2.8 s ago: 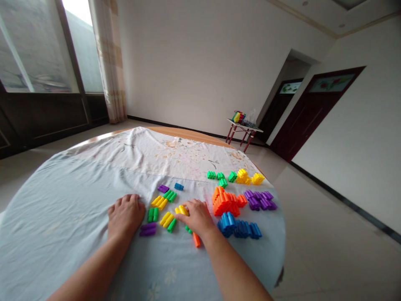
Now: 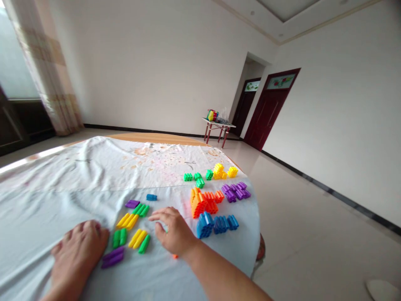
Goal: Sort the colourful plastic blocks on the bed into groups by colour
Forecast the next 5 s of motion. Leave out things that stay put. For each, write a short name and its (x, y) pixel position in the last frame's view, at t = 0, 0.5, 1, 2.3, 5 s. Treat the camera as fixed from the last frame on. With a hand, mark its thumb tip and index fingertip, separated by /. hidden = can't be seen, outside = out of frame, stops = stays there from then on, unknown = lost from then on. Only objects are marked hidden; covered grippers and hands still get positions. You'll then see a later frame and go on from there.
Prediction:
yellow two-peg block: (138, 238) (135, 244) (146, 247) (156, 241) (217, 171)
green single-peg block: (144, 243) (144, 243) (151, 255) (147, 258) (147, 258)
right hand: (157, 226)/(148, 222) (134, 265)/(129, 250) (153, 250)/(140, 245) (157, 249)/(151, 234) (217, 170)/(215, 170)

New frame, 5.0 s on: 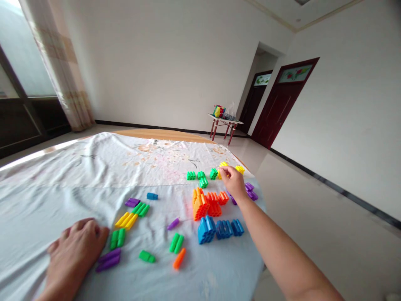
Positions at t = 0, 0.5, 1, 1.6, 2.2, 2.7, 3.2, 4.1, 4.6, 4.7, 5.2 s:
orange single-peg block: (179, 258) (179, 258) (180, 249) (170, 250) (158, 252) (162, 244) (164, 233) stops
green two-peg block: (177, 243) (175, 242) (174, 240) (156, 226) (149, 235) (149, 238) (133, 270) (166, 209) (207, 178) stops
purple single-peg block: (174, 224) (174, 224) (174, 224) (174, 214) (149, 217) stops
right hand: (221, 171)/(219, 170) (163, 241)/(151, 235) (169, 261)/(164, 236) (162, 233)/(153, 222) (155, 236)/(151, 226) (152, 247)/(148, 234) (134, 294)/(128, 268) (166, 225)/(169, 206) (207, 181)/(208, 177) (205, 182)/(207, 178) (204, 182)/(206, 179)

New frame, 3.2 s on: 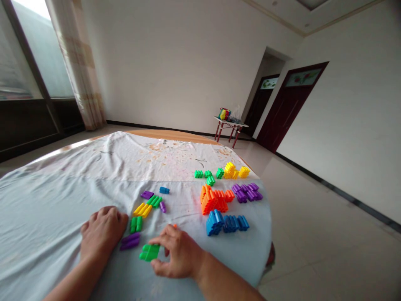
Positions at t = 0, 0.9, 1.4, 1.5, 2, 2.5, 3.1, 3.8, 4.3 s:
purple three-peg block: (147, 195) (147, 195) (147, 195) (147, 195) (147, 195) (147, 195) (147, 195) (141, 204) (145, 208)
green two-peg block: (136, 224) (136, 224) (136, 224) (136, 224) (136, 224) (136, 224) (136, 224) (136, 224) (132, 233)
green two-peg block: (151, 250) (181, 197) (215, 176) (214, 175) (213, 177) (214, 176) (211, 178) stops
purple single-peg block: (163, 207) (163, 207) (163, 207) (163, 207) (163, 207) (163, 207) (162, 208) (171, 208) (179, 208)
left hand: (125, 212)/(121, 218) (124, 212)/(122, 218) (124, 213)/(122, 216) (123, 213)/(121, 217) (123, 212)/(121, 218) (124, 212)/(121, 218) (124, 213)/(120, 218) (120, 213)/(120, 209) (121, 213)/(120, 209)
right hand: (154, 267)/(148, 245) (183, 209)/(185, 194) (214, 178)/(216, 174) (213, 179)/(214, 175) (211, 179)/(214, 176) (214, 177)/(216, 176) (159, 211)/(156, 203) (135, 210)/(143, 201) (140, 229)/(142, 215)

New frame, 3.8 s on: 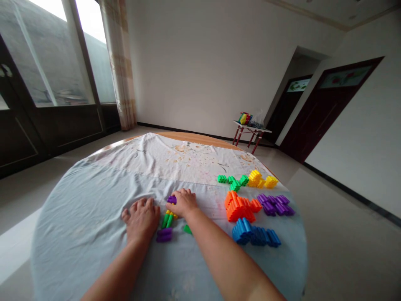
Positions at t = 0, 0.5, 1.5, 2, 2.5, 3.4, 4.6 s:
purple three-peg block: (172, 200) (176, 204) (185, 213) stops
green three-peg block: (182, 199) (182, 199) (182, 199) (182, 199) (182, 199) (192, 217) (192, 226)
green two-peg block: (167, 221) (167, 225) (180, 223) stops
purple two-peg block: (164, 235) (164, 235) (164, 235) (164, 235) (195, 224) hidden (188, 246)
right hand: (167, 205)/(172, 198) (173, 223)/(174, 210) (202, 211)/(193, 202) (192, 227)/(189, 222) (204, 218)/(198, 208) (190, 224)/(192, 212) (195, 240)/(190, 217)

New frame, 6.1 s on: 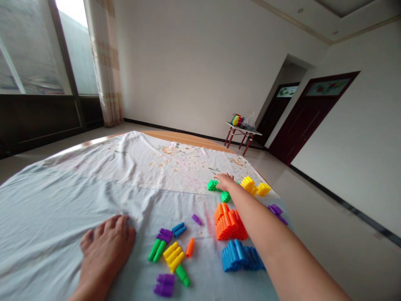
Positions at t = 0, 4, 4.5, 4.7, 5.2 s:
yellow three-peg block: (174, 256) (264, 183) (264, 183) (269, 186) (269, 186)
right hand: (218, 186)/(214, 178) (274, 187)/(269, 182) (275, 188)/(268, 184) (279, 185)/(270, 179) (201, 240)/(191, 229)

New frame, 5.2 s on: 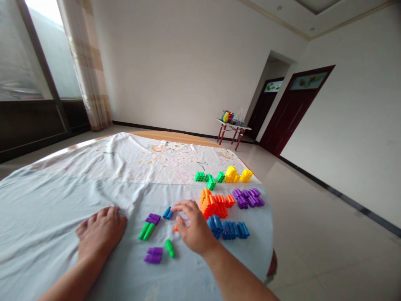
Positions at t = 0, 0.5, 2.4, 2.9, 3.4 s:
blue two-peg block: (168, 213) (167, 216) (246, 224) stops
right hand: (181, 217)/(172, 209) (167, 222)/(165, 211) (256, 233)/(240, 217) (212, 232)/(200, 223) (219, 228)/(210, 222)

